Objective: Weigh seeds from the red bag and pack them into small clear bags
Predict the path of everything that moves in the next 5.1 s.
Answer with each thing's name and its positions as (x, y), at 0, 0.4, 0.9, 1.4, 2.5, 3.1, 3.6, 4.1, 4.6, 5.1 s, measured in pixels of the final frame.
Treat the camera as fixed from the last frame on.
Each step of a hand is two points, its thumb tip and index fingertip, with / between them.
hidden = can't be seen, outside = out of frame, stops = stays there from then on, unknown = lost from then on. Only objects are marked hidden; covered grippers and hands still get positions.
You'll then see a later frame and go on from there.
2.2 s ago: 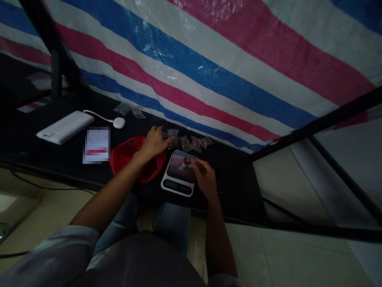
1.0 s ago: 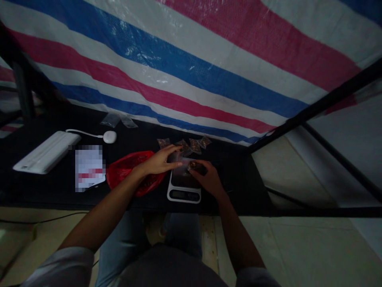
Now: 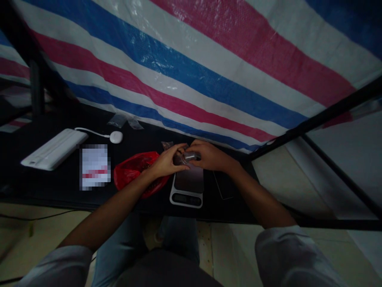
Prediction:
red plastic bag of seeds: (138, 172) (138, 172) (138, 172) (138, 172) (138, 172) (147, 174) (153, 168) (155, 170) (157, 173) (150, 184)
small clear measuring cup: (190, 157) (200, 157) (195, 169) hidden hidden (194, 176) (194, 176) (194, 176) (194, 176) hidden
small clear zip bag: (181, 159) (180, 153) (182, 158) (187, 157) (182, 153) (188, 151) (188, 152) (189, 152) (193, 150) (169, 174)
left hand: (188, 168)/(187, 144) (187, 163)/(183, 142) (189, 167)/(187, 146) (184, 152)/(186, 153) (180, 147)/(180, 148) (140, 191)/(150, 172) (138, 191)/(139, 191) unknown
right hand: (188, 162)/(183, 160) (197, 162)/(196, 153) (191, 170)/(192, 164) (197, 156)/(195, 158) (188, 151)/(187, 153) (178, 154)/(180, 149) (183, 148)/(178, 147) (189, 147)/(187, 143) (193, 145)/(192, 146) (167, 181)/(168, 170)

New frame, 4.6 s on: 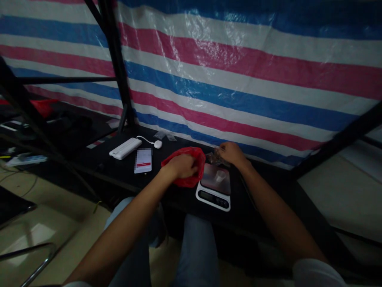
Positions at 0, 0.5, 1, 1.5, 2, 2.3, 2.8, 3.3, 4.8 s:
small clear zip bag: (217, 154) (195, 152) (190, 154) (190, 154) (189, 159) (188, 161) (186, 151) (178, 159) (187, 154)
left hand: (196, 168)/(194, 167) (200, 147)/(194, 156) (195, 152)/(189, 158) (195, 152)/(188, 158) (190, 155)/(188, 157) (186, 158)/(182, 160) (185, 162)/(185, 153) (176, 164)/(174, 156) (190, 158)/(188, 146)
right hand: (218, 149)/(217, 151) (193, 154)/(195, 153) (192, 155)/(187, 158) (190, 154)/(191, 165) (192, 159)/(191, 163) (191, 160)/(192, 165) (191, 149)/(190, 151) (184, 158)/(183, 162) (185, 170)/(186, 165)

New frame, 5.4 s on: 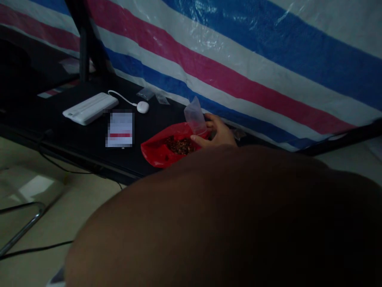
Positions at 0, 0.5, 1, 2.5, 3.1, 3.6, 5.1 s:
small clear zip bag: (195, 116) (219, 115) (208, 116) stops
small clear zip bag: hidden (223, 128) (216, 130) (214, 123) (200, 135) (197, 137) (192, 139)
right hand: (192, 138)/(202, 114) (225, 115)/(230, 108) (219, 142)/(216, 141) (201, 123)/(202, 128) (193, 137)/(194, 140) (190, 137)/(191, 141) (188, 133)/(187, 142)

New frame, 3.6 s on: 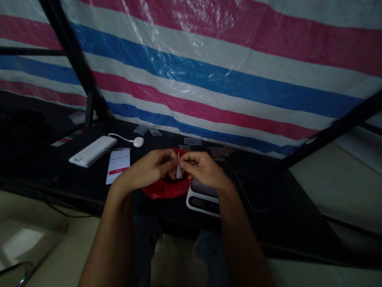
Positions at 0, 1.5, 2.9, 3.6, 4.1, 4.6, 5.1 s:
small clear zip bag: (193, 141) (193, 141) (193, 141) (193, 141) (193, 141) (190, 140) (189, 133)
small clear zip bag: (178, 167) (176, 168) (168, 163) (167, 160) (204, 158) stops
left hand: (182, 162)/(178, 170) (176, 166)/(173, 173) (166, 170)/(169, 155) (172, 163)/(172, 147) (161, 151)/(157, 142) (164, 150)/(161, 144) (161, 150)/(159, 144)
right hand: (177, 164)/(178, 168) (173, 162)/(175, 169) (171, 176)/(167, 157) (168, 174)/(166, 152) (207, 157)/(206, 147) (199, 148)/(193, 139) (196, 138)/(196, 137)

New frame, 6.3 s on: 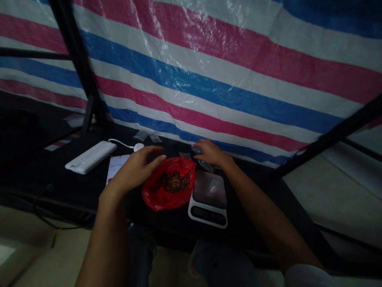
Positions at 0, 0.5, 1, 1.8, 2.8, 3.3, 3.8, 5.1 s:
small clear zip bag: (197, 149) (201, 149) (205, 150) stops
small clear zip bag: (185, 155) (188, 152) (178, 164) (176, 164) (171, 166) (172, 161) (191, 160) hidden
left hand: (167, 155)/(165, 150) (168, 155)/(167, 151) (183, 157)/(175, 170) (177, 175)/(176, 161) (177, 169)/(176, 158) (175, 158)/(172, 146) (159, 173)/(161, 162) unknown
right hand: (195, 159)/(192, 151) (191, 155)/(190, 158) (175, 166)/(177, 169) (188, 164)/(188, 162) (172, 181)/(174, 162) (175, 176)/(176, 157) (194, 164)/(187, 152) (188, 164)/(183, 166)

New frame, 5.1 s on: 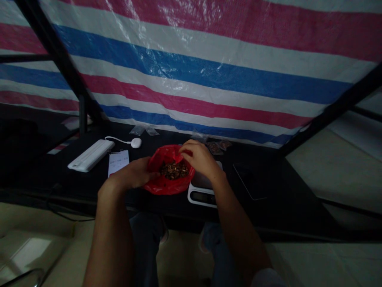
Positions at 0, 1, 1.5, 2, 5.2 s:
red plastic bag of seeds: (170, 170) (164, 169) (163, 171) (163, 158) (164, 165)
right hand: (183, 153)/(178, 155) (180, 150)/(176, 143) (184, 148)/(180, 142) (190, 149)/(191, 139) unknown

